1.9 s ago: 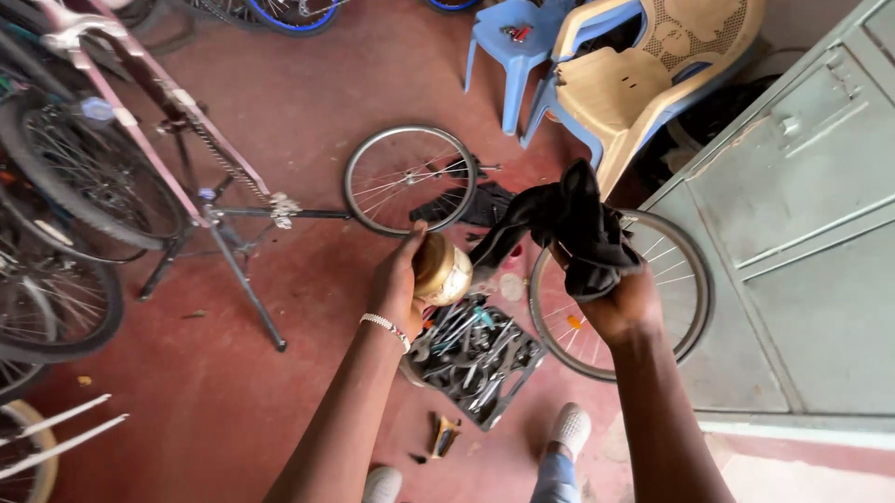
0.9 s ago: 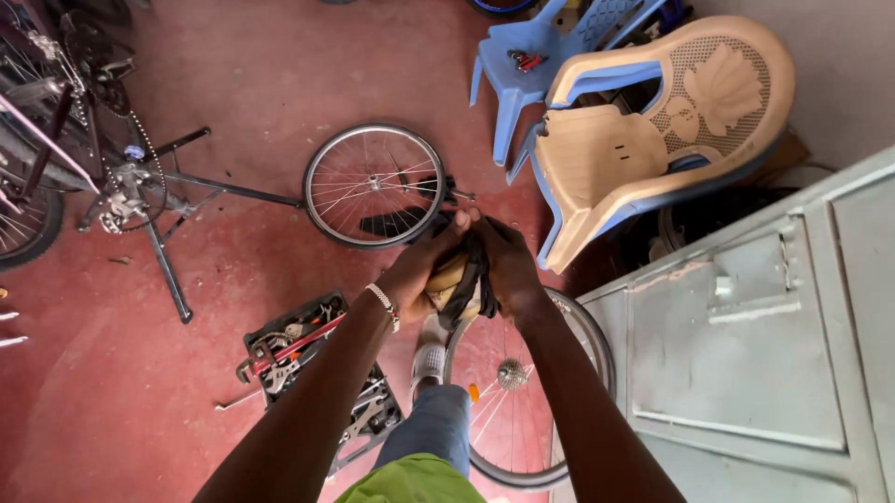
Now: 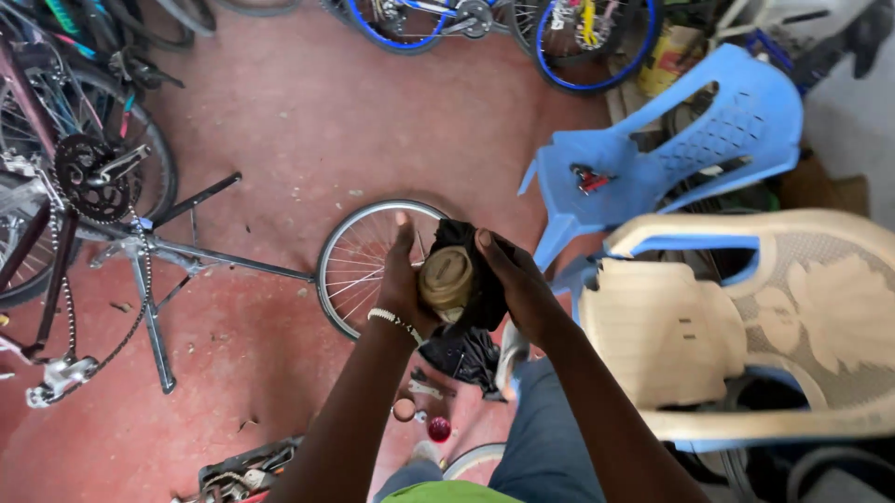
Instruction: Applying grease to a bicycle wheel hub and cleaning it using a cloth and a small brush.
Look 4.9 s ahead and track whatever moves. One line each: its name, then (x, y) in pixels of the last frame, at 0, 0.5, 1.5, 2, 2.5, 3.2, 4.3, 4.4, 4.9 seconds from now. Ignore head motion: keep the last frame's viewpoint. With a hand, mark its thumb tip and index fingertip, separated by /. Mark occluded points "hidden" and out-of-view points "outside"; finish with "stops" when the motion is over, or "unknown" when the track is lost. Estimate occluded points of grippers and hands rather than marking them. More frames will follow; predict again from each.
small gold jar of parts: (447, 289) (475, 120) (440, 280) (433, 354) (439, 381) (430, 384) (430, 392) (437, 393) (467, 400)
gold jar lid: (446, 274) (467, 112) (438, 279) (426, 358) (432, 385) (428, 382) (419, 374) stops
small black rag: (478, 279) (495, 76) (411, 271) (417, 353) (459, 351) (468, 372) stops
left hand: (417, 211)/(474, 249) (418, 70)/(453, 90) (397, 279)/(375, 301) (400, 370)/(408, 346) (417, 402)/(422, 393) (417, 399)/(415, 377) (426, 405)/(419, 393) (429, 403)/(424, 394) (464, 415)/(455, 404)
right hand: (474, 231)/(453, 240) (491, 58)/(465, 87) (393, 267)/(393, 287) (398, 353)/(410, 350) (449, 357)/(453, 346) (443, 388)/(414, 385) (434, 389)/(433, 393) (435, 400)/(432, 405) (443, 418)/(446, 427)

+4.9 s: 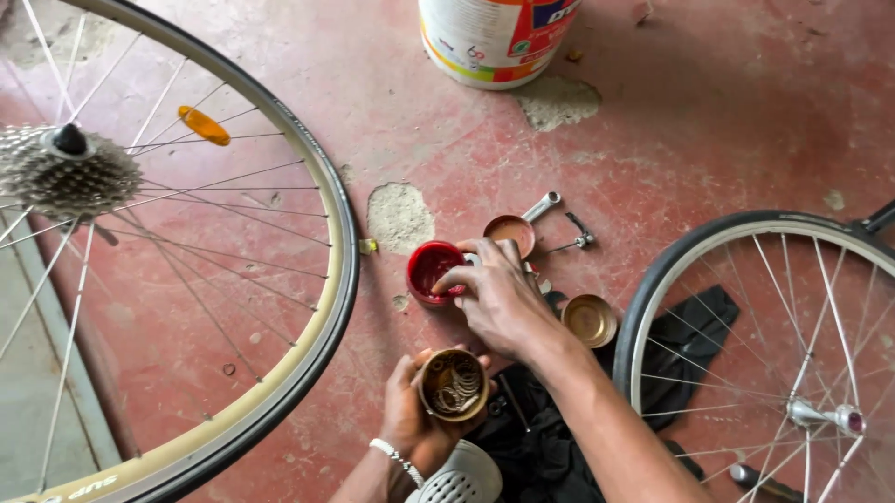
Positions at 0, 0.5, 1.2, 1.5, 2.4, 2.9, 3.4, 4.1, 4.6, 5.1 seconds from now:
small gold jar of parts: (453, 386) (487, 360) (500, 343) (497, 344) (500, 339) (500, 338) (500, 329) (419, 343) (409, 328) (475, 353)
small greased ball bearing: hidden hidden hidden (490, 340) (514, 326) (513, 333) (572, 327) (641, 320) (808, 390) outside
left hand: (427, 354)/(463, 350) (451, 325)/(489, 316) (464, 315)/(501, 306) (457, 313)/(495, 306) (462, 306)/(500, 307) (458, 308)/(497, 308) (455, 297)/(493, 288) (384, 305)/(418, 328) (385, 290)/(398, 317) (517, 455)/(521, 416)
right hand: (462, 301)/(438, 294) (529, 319)/(504, 306) (485, 375)/(467, 381) (505, 350)/(488, 338) (513, 338)/(512, 322) (516, 340)/(512, 327) (503, 348)/(512, 276) (622, 342)/(636, 321) (769, 407)/(804, 395) outside

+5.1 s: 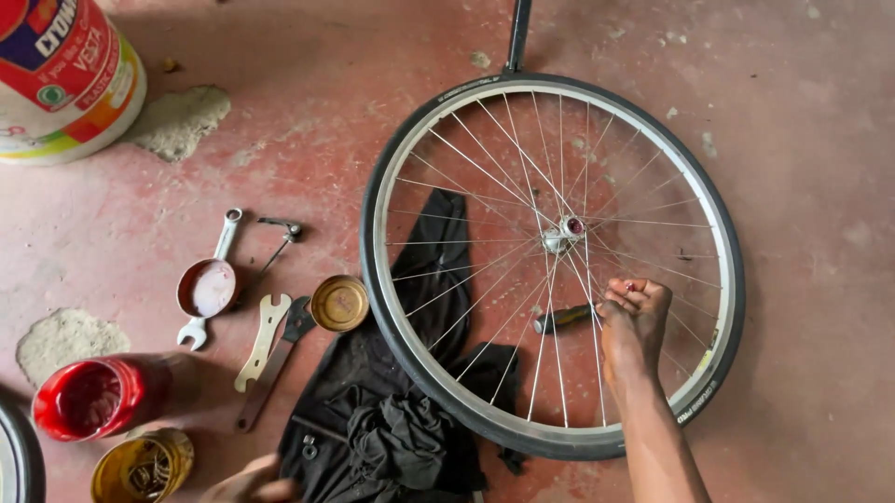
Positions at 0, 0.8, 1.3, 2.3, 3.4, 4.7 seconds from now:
bicycle wheel with silver rim and black tire: (558, 249) (479, 251) (467, 331) (466, 291) stops
small greased ball bearing: (629, 286) (529, 332) (509, 301) (513, 291) hidden hidden
left hand: (330, 489)/(325, 443) (294, 285)/(295, 285) (295, 175)/(283, 207) (431, 449)/(398, 386) (387, 424)/(373, 394) (391, 424)/(377, 393)
right hand: (608, 305)/(633, 283) (469, 357)/(507, 339) (491, 335)/(505, 307) (504, 310)/(506, 292) (492, 313)/(483, 279) (498, 312)/(486, 283)

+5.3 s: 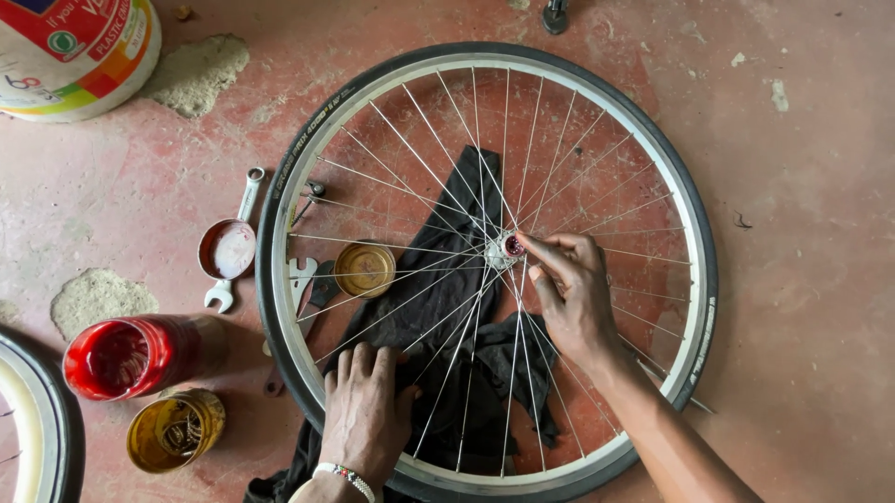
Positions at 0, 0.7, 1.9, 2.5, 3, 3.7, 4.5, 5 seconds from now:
bicycle wheel with silver rim and black tire: (499, 254) (499, 254) (499, 254) (499, 254) (499, 254) (499, 254) (498, 254) (525, 149)
left hand: (414, 391)/(401, 359) (411, 389)/(396, 366) (411, 389)/(396, 362) (409, 390)/(394, 363) (409, 388)/(395, 361) (409, 389)/(394, 361) (426, 380)/(415, 366) (427, 209)/(426, 210)
right hand: (534, 269)/(529, 234) (538, 277)/(523, 251) (530, 274)/(517, 240) (516, 301)/(506, 267) (547, 298)/(523, 238) (532, 294)/(518, 237) (450, 390)/(480, 344) (438, 353)/(445, 327)

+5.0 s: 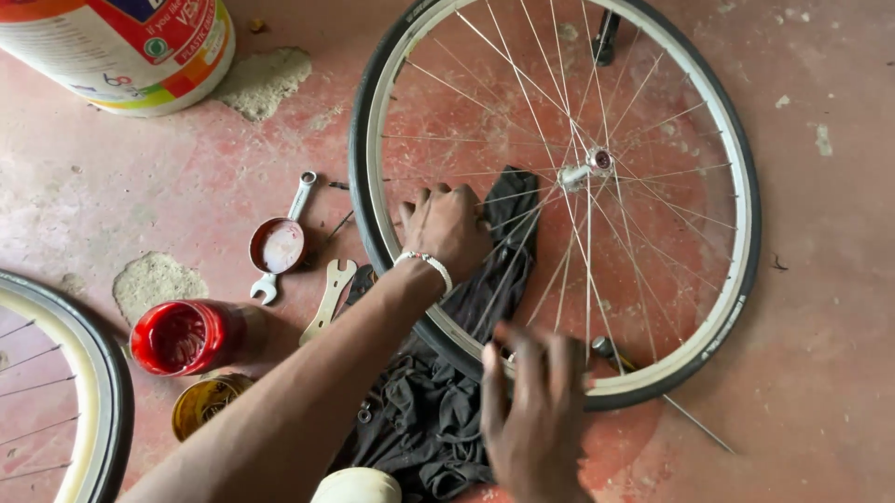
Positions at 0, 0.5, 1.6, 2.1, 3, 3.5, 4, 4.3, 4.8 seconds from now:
small black rag: (441, 412) (441, 412) (437, 413) (578, 433) hidden hidden hidden hidden hidden
bicycle wheel with silver rim and black tire: (576, 175) (567, 186) (528, 218) stops
large black cloth: (461, 335) (461, 335) (461, 335) (461, 335) (375, 450) (278, 469) stops
small dark cone nut: hidden hidden hidden hidden (416, 429) (396, 413) (415, 393) (427, 382) (447, 362)
left hand: (477, 223)/(474, 224) (453, 251)/(451, 221) (388, 382)/(379, 382) (445, 497)/(444, 480) (381, 455)/(368, 433) (340, 445)/(340, 412) (377, 423)/(372, 419) (374, 405)/(371, 405) (442, 392)/(428, 388)
right hand: (484, 360)/(490, 337) (472, 420)/(474, 421) (456, 404)/(464, 366) (596, 412)/(575, 396) (421, 442)/(414, 420) (398, 416)/(391, 401) (396, 409)/(395, 399) (399, 404)/(392, 382) (434, 346)/(425, 340)

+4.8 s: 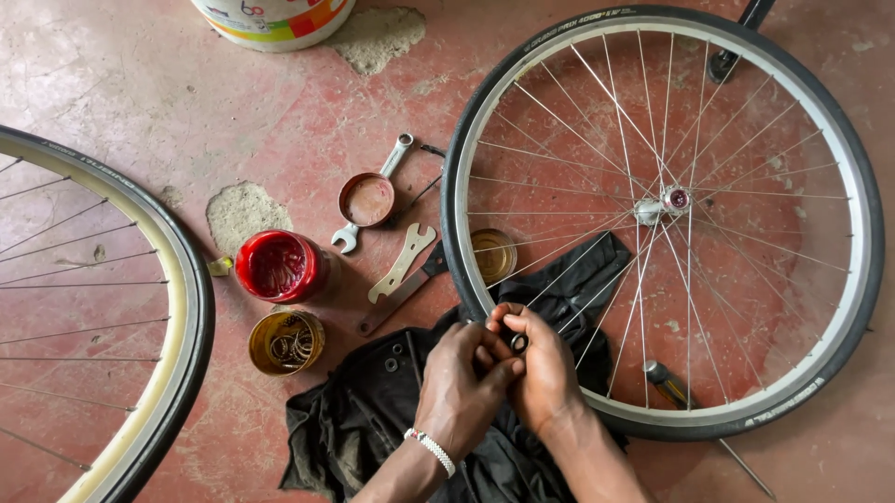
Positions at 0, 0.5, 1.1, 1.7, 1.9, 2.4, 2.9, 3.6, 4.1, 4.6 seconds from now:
flat silver cone wrench: (401, 263) (401, 263) (401, 263) (409, 252) (410, 254) (400, 253) (400, 253) (403, 260) (410, 262) (595, 309)
small dark cone nut: (517, 341) hidden hidden (509, 386) (515, 372) (532, 360) (550, 359) (528, 360) (523, 366) hidden
left hand: (516, 367)/(504, 360) (406, 355)/(403, 343) (376, 311)/(382, 283) (391, 282)/(372, 278) (417, 274)/(376, 274) (413, 281)/(385, 267) (398, 280)/(378, 263) (418, 283)/(358, 260) (415, 296)/(403, 283) (571, 346)/(552, 340)
right hand: (507, 322)/(499, 316) (501, 333)/(486, 349) (417, 375)/(427, 367) (486, 360)/(507, 359) (493, 334)/(515, 332) (517, 323)/(519, 319) (540, 313)/(536, 321) (519, 317)/(518, 326) (515, 320)/(514, 330) (571, 304)/(550, 316)

